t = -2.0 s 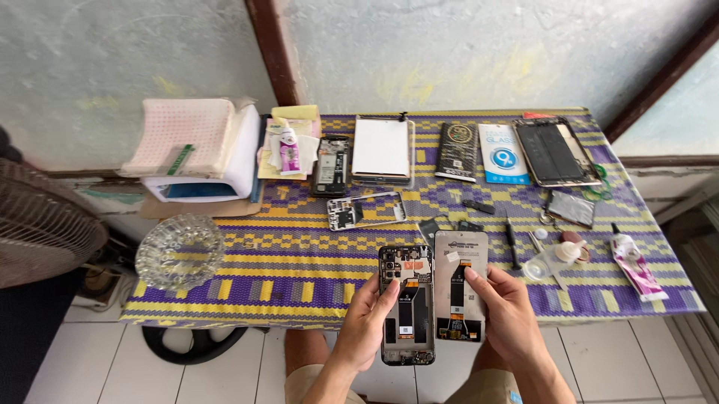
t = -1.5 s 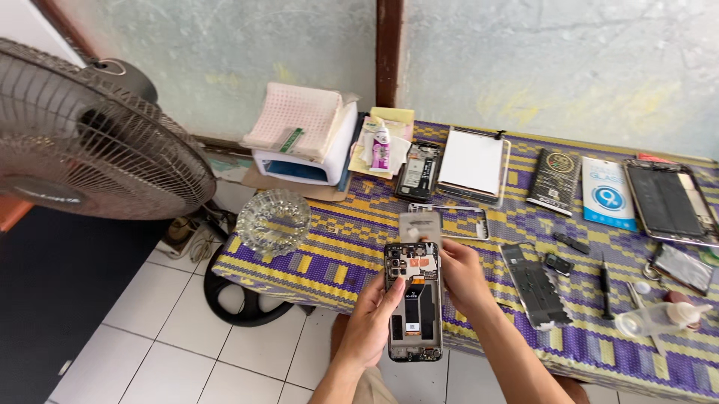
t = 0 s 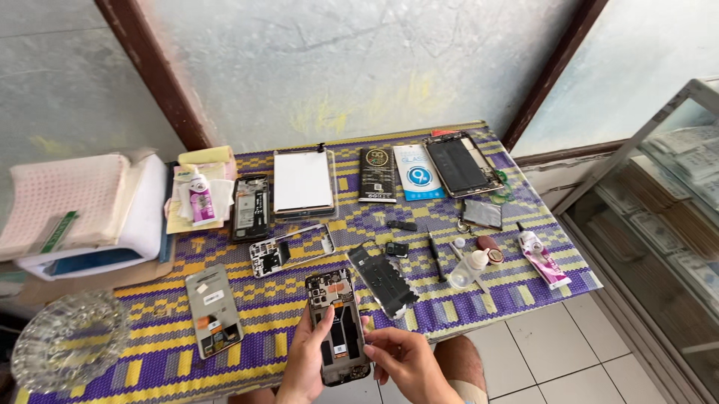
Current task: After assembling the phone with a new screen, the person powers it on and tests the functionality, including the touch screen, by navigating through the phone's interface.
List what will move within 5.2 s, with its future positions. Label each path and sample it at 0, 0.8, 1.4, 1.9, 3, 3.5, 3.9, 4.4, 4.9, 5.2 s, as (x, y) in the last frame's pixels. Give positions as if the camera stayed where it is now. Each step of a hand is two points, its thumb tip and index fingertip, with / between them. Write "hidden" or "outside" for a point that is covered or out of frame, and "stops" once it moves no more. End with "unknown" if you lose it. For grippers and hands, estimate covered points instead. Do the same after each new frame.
black smartphone with open back: (338, 325) (332, 314) (335, 315) (331, 318) (331, 366) (332, 368) (334, 366) (337, 354) (326, 353) (324, 362)
flat phone battery: (482, 213) (482, 212) (482, 205) (562, 240) (350, 380) (350, 383) (352, 380) (353, 365) (342, 359) hidden
left hand: (331, 311)/(333, 295) (328, 295)/(337, 281) (328, 299)/(335, 284) (322, 301)/(336, 286) unknown
right hand: (366, 354)/(362, 347) (492, 214)/(494, 195) (487, 220)/(481, 211) (583, 239)/(559, 212) (326, 399)/(344, 352) (329, 399)/(341, 353) (329, 397)/(341, 351) (333, 386)/(343, 343) (342, 387)/(335, 343) (335, 394)/(322, 358)

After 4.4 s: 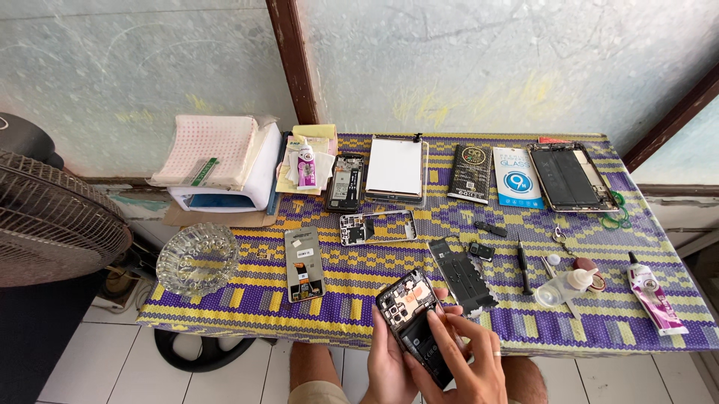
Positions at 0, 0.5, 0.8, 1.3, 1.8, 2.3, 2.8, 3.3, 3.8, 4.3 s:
left hand: (375, 314)/(440, 297) (389, 320)/(404, 274) (392, 325)/(391, 265) (401, 321)/(391, 265) (406, 323)/(393, 266) (410, 322)/(396, 265) (414, 322)/(399, 263) (418, 322)/(401, 264) stops
right hand: (412, 356)/(431, 319) (419, 360)/(420, 317) (414, 363)/(406, 328) (424, 346)/(414, 327) (426, 346)/(416, 329) (428, 345)/(417, 330) (432, 344)/(419, 331) stops

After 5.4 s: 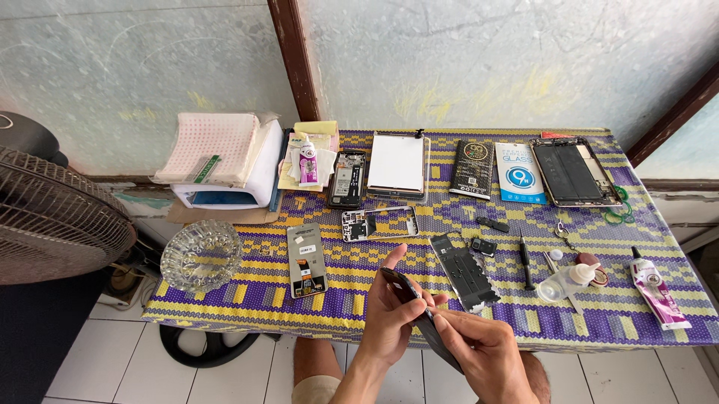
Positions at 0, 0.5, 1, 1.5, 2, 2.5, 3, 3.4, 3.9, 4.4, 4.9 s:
black smartphone with open back: (424, 319) (423, 319) (423, 319) (424, 318) (424, 305) (434, 287) (432, 291) (438, 291) (442, 263) (443, 204) (427, 171)
left hand: (424, 308)/(405, 253) (425, 306)/(405, 252) (425, 306)/(405, 251) (427, 305)/(406, 250) (425, 278)/(405, 245) (424, 275)/(426, 256) (421, 287)/(424, 283) (424, 273)/(429, 267) (426, 264)/(423, 242) (432, 205)/(447, 199) (431, 170)/(443, 163)
right hand: (438, 329)/(423, 320) (439, 328)/(424, 315) (439, 328)/(424, 311) (441, 327)/(426, 311) (446, 312)/(433, 295) (458, 301)/(448, 280) (461, 316)/(457, 296) (463, 302)/(455, 284) (465, 272)/(455, 258) (462, 214)/(455, 203) (466, 162)/(467, 177)

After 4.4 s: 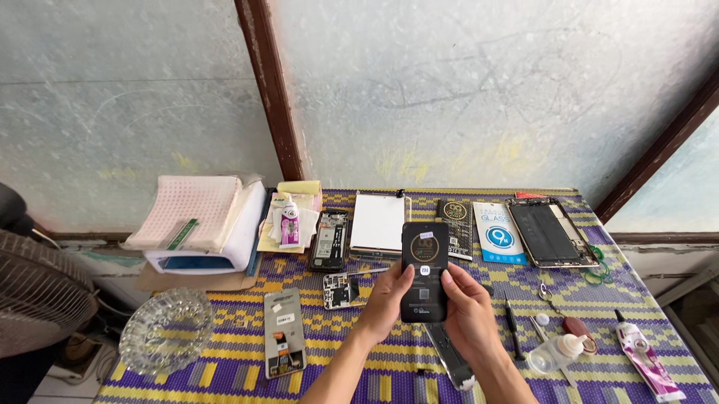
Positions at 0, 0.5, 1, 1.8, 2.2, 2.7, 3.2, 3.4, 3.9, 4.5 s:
black smartphone with open back: (425, 272) (407, 238) (417, 257) (418, 258) (418, 256) (422, 263) (404, 248) (397, 245) (391, 239) (281, 278)
left hand: (414, 275)/(429, 267) (411, 238)/(423, 230) (405, 252)/(432, 258) (404, 255)/(429, 257) (408, 258)/(428, 258) (413, 261)/(434, 264) (386, 243)/(419, 242) (387, 243)/(404, 240) (394, 248)/(377, 216) (275, 282)/(295, 235)
right hand: (445, 281)/(437, 269) (445, 228)/(447, 242) (443, 234)/(444, 230) (443, 248)/(440, 246) (445, 246)/(444, 241) (441, 247)/(460, 221) (428, 252)/(431, 233) (420, 261)/(423, 246) (410, 267)/(416, 270) (338, 366)/(329, 357)

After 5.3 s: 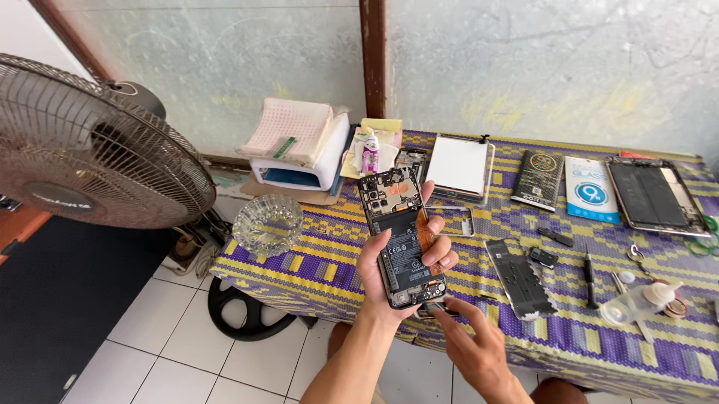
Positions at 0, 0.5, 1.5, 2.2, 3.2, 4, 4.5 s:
black smartphone with open back: (402, 238) (428, 253) (422, 274) (399, 251) (470, 249) stops
gray screen panel with flex cable: (431, 305) (485, 319) (464, 294) (509, 277) stops
flat phone battery: (403, 254) (428, 269) (424, 291) (404, 266) (468, 264) stops
left hand: (389, 235)/(433, 190) (419, 253)/(462, 208) (432, 282)/(444, 234) (408, 257)/(425, 206) (463, 248)/(509, 209) (470, 257)/(514, 209) (470, 252)/(515, 209)
right hand: (453, 323)/(436, 315) (528, 357)/(505, 350) (502, 347)/(502, 334) (533, 332)/(539, 298) (521, 333)/(526, 296) stops

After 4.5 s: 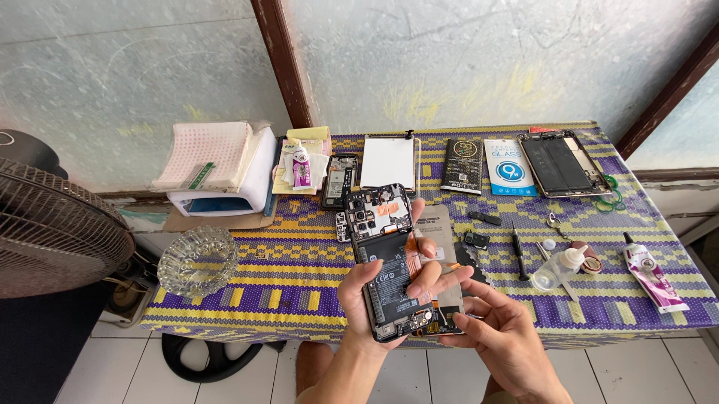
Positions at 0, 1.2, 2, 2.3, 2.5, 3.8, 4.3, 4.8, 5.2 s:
left hand: (382, 265)/(423, 210) (385, 274)/(427, 211) (389, 275)/(430, 210) (389, 277)/(431, 211) (391, 277)/(431, 211) (387, 272)/(429, 209) stops

